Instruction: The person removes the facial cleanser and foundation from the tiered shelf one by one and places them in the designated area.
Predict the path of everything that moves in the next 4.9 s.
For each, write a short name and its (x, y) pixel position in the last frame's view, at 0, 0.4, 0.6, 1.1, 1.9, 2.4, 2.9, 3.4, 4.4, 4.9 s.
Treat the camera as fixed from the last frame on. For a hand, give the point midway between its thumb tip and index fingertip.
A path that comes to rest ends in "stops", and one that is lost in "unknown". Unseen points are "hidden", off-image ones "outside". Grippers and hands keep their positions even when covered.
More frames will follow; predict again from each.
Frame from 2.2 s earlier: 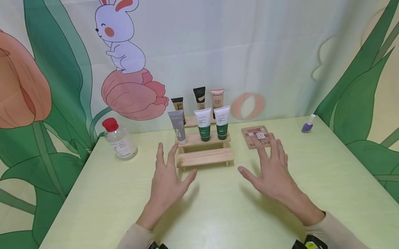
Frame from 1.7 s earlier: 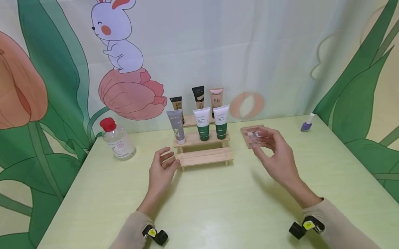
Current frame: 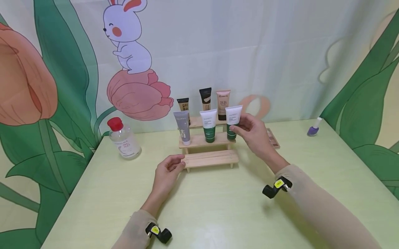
white and green cleanser tube: (233, 122) (251, 116) (266, 115) (305, 120) (313, 151) (306, 161) (304, 163) (308, 165) (309, 167) (310, 169)
right hand: (230, 123) (246, 118) (261, 116) (294, 121) (304, 147) (298, 154) (297, 154) (303, 151) (287, 130) (236, 123)

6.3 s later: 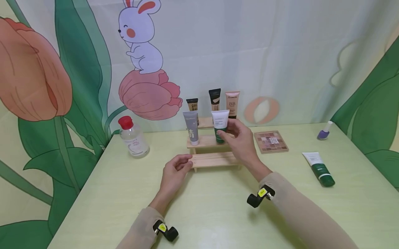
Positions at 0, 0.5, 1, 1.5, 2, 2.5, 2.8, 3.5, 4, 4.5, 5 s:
white and green cleanser tube: (220, 127) (247, 121) (281, 124) (295, 140) (294, 162) (291, 172) (292, 173) (296, 173) stops
right hand: (219, 127) (244, 122) (275, 124) (288, 138) (287, 156) (284, 162) (286, 163) (295, 154) (275, 139) (229, 129) (201, 126)

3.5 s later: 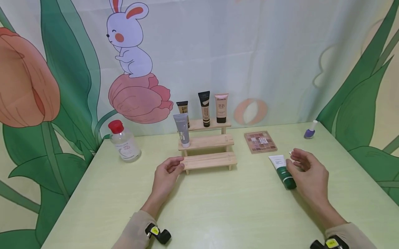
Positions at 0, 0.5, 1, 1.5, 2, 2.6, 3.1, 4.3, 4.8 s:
gray tube with white cap: (183, 130) (183, 130) (183, 130) (183, 130) (183, 130) (192, 128) (219, 124) (258, 152) (258, 166)
right hand: (283, 152) (263, 139) (219, 130) (192, 128) (183, 128) (191, 126) (216, 123) (253, 146) (252, 156)

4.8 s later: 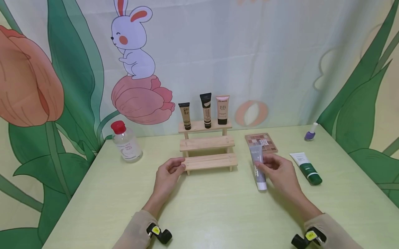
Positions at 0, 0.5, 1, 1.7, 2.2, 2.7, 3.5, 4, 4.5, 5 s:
gray tube with white cap: (259, 167) (257, 176) stops
pink BB cream tube: (223, 110) (223, 110) (223, 110) (223, 110) (223, 110) (221, 110) (243, 104) (274, 110) (307, 128) (327, 161)
right hand: (253, 157) (251, 163) (257, 157) (247, 126) (227, 110) (222, 109) (242, 105) (270, 110) (300, 126) (319, 154)

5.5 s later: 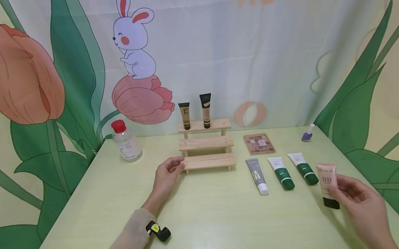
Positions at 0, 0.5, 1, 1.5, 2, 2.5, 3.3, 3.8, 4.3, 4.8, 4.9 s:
pink BB cream tube: (329, 186) (327, 203) (326, 208) (328, 208) (322, 200) stops
tall black and beige foundation tube: (206, 111) (206, 111) (206, 111) (206, 111) (206, 111) (206, 111) (206, 111) (206, 110) (210, 109) (230, 113) (237, 116)
right hand: (318, 177) (318, 188) (317, 191) (325, 191) (311, 166) (268, 135) (216, 112) (204, 108) (208, 106) (225, 111) (232, 113)

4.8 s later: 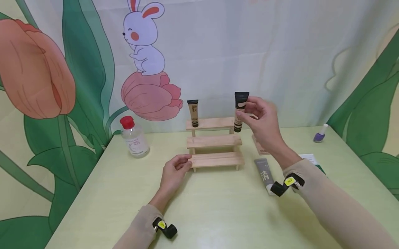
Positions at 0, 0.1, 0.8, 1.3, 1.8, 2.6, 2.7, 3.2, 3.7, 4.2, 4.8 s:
tall black and beige foundation tube: (240, 112) (248, 115) (298, 141) (315, 172) (320, 205) (318, 221) (317, 222) (319, 222) (327, 230) (327, 230) hidden
right hand: (235, 109) (242, 112) (289, 138) (306, 165) (306, 190) (303, 202) (302, 203) (307, 199) (300, 171) (254, 127) (203, 110)

